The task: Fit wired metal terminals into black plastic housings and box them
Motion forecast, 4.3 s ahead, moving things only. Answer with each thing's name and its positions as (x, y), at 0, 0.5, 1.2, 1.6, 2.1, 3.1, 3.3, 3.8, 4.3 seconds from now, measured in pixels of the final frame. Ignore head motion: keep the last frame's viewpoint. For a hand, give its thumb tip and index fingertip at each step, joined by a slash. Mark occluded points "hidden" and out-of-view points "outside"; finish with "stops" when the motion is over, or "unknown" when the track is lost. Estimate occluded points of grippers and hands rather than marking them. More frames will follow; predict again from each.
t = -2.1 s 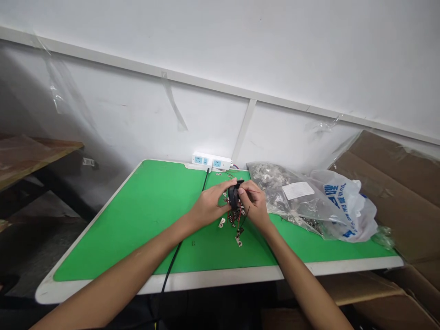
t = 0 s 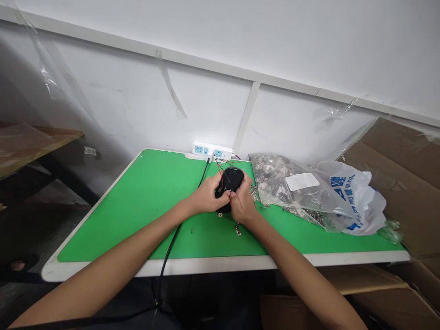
left hand: (230, 194)/(234, 181) (232, 196)/(234, 184) (233, 194)/(235, 182) (229, 177)/(234, 176) (225, 176)/(229, 181) (225, 176)/(228, 181) (225, 177)/(228, 183) (224, 177)/(227, 184) (223, 181)/(230, 179)
right hand: (231, 194)/(236, 169) (232, 195)/(236, 173) (235, 193)/(236, 171) (235, 182)/(237, 174) (231, 182)/(230, 183) (232, 183)/(231, 185) stops

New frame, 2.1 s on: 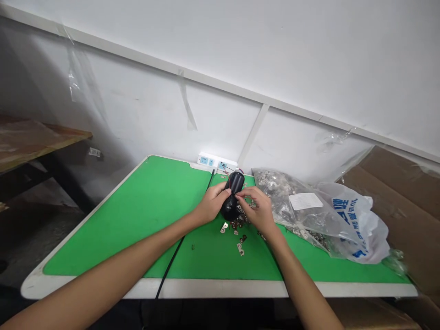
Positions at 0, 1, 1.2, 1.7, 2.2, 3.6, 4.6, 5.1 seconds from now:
black plastic housing with wires: (232, 195) (233, 196) (233, 197) (234, 197) (235, 196) (238, 207) stops
left hand: (232, 189)/(235, 194) (232, 190)/(235, 195) (232, 190)/(233, 197) (232, 191)/(233, 198) (231, 195)/(237, 193) (240, 213)/(240, 197) (240, 209)/(238, 198) (240, 209)/(239, 197)
right hand: (238, 196)/(236, 197) (239, 197)/(237, 200) (238, 198)/(237, 201) (239, 198)/(237, 200) (242, 200)/(236, 200) (240, 210)/(237, 192) (239, 206)/(235, 196) (236, 204)/(236, 196)

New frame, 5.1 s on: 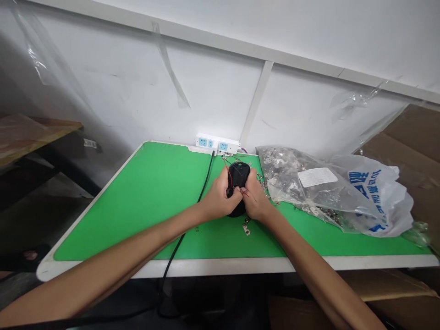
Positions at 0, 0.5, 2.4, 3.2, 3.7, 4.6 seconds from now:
left hand: (242, 190)/(240, 178) (230, 172)/(240, 169) (235, 167)/(245, 173) (238, 172)/(246, 170) (239, 182)/(243, 173) (249, 189)/(249, 172)
right hand: (237, 186)/(237, 178) (243, 174)/(236, 165) (235, 187)/(229, 176) (233, 189)/(230, 180) (250, 168)/(250, 182) (251, 171)/(257, 185)

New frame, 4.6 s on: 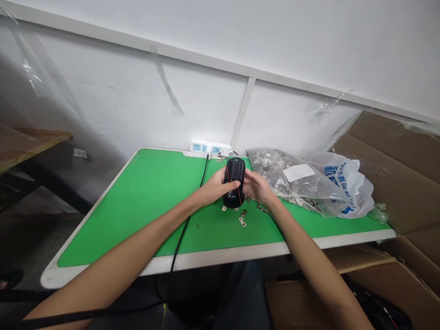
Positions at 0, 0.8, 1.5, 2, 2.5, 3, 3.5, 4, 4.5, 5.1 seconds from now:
black plastic housing with wires: (234, 182) (235, 182) (234, 178) (234, 174) (219, 156) (207, 159) (215, 171) (213, 183) stops
small metal terminal: hidden hidden hidden hidden hidden (224, 206) (230, 163) (222, 159) (217, 164) (217, 165)
left hand: (243, 184)/(242, 171) (237, 179)/(239, 174) (232, 186)/(240, 172) (230, 181)/(237, 159) (229, 163)/(221, 152) (208, 142)/(210, 156) (213, 158)/(214, 152) (216, 160)/(216, 168) stops
right hand: (244, 169)/(249, 182) (240, 181)/(230, 174) (250, 162)/(242, 159) (236, 171)/(237, 161) (232, 175)/(236, 183) (223, 208)/(223, 205) (232, 164)/(230, 163) (224, 160)/(220, 161) (220, 165)/(218, 167) (219, 165)/(218, 167)

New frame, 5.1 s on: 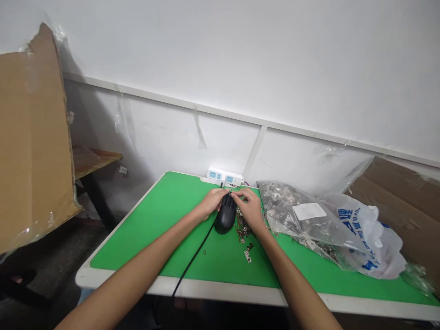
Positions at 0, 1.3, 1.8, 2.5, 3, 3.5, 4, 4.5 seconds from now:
black plastic housing with wires: (226, 213) (226, 218) (226, 217) (233, 210) (234, 210) (234, 208) (236, 208) (234, 193)
left hand: (233, 189)/(229, 197) (233, 194)/(223, 201) (235, 195)/(227, 203) (237, 198)/(244, 193) (236, 199)/(246, 193) (237, 202)/(244, 197) (241, 202)/(248, 193) (227, 180)/(225, 176)
right hand: (233, 194)/(231, 196) (235, 196)/(230, 196) (236, 196)/(233, 195) (243, 188)/(228, 191) (246, 190)/(231, 197) (246, 192)/(232, 196) (249, 189)/(233, 194) (228, 200)/(238, 186)

